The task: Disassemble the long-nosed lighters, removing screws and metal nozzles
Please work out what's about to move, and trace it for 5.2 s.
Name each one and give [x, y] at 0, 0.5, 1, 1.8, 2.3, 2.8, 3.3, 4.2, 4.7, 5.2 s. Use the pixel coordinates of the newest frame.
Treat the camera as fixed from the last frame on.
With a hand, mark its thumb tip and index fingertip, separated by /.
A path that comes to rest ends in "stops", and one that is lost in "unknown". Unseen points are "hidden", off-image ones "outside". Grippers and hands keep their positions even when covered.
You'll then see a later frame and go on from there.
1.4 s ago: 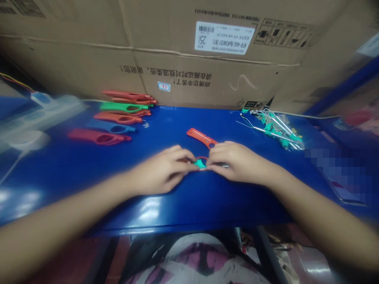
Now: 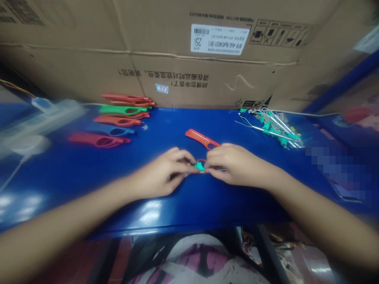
red lighter casing half: [202, 139] [202, 139] [202, 139] [202, 139] [202, 139] [200, 134] [189, 152] [190, 161] stops
red lighter body with green trigger and metal nozzle: [197, 167] [197, 168] [197, 167] [199, 166] [199, 164] [196, 161] [195, 162] stops
left hand: [185, 172]/[203, 174] [186, 174]/[204, 174] [184, 174]/[203, 175] [188, 171]/[201, 169] [187, 170]/[199, 168] [185, 162]/[196, 144] [184, 162]/[189, 146] [180, 168]/[183, 160] [180, 168]/[184, 160] [182, 165]/[182, 162]
right hand: [210, 170]/[209, 174] [208, 169]/[209, 174] [208, 170]/[209, 174] [211, 162]/[203, 161] [214, 149]/[212, 147] [216, 136]/[216, 140] [206, 149]/[201, 142] [199, 170]/[197, 156] [200, 169]/[196, 156] [202, 164]/[201, 161]

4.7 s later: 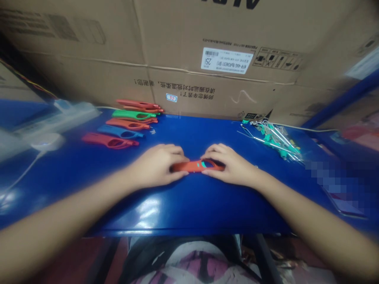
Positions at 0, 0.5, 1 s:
red lighter casing half: [195, 166] [195, 164] [197, 157]
red lighter body with green trigger and metal nozzle: [198, 168] [197, 166] [199, 160]
left hand: [186, 172]/[189, 165] [188, 169]/[187, 166] [188, 163]/[185, 164]
right hand: [204, 174]/[201, 161] [206, 169]/[205, 167] [211, 162]/[210, 158]

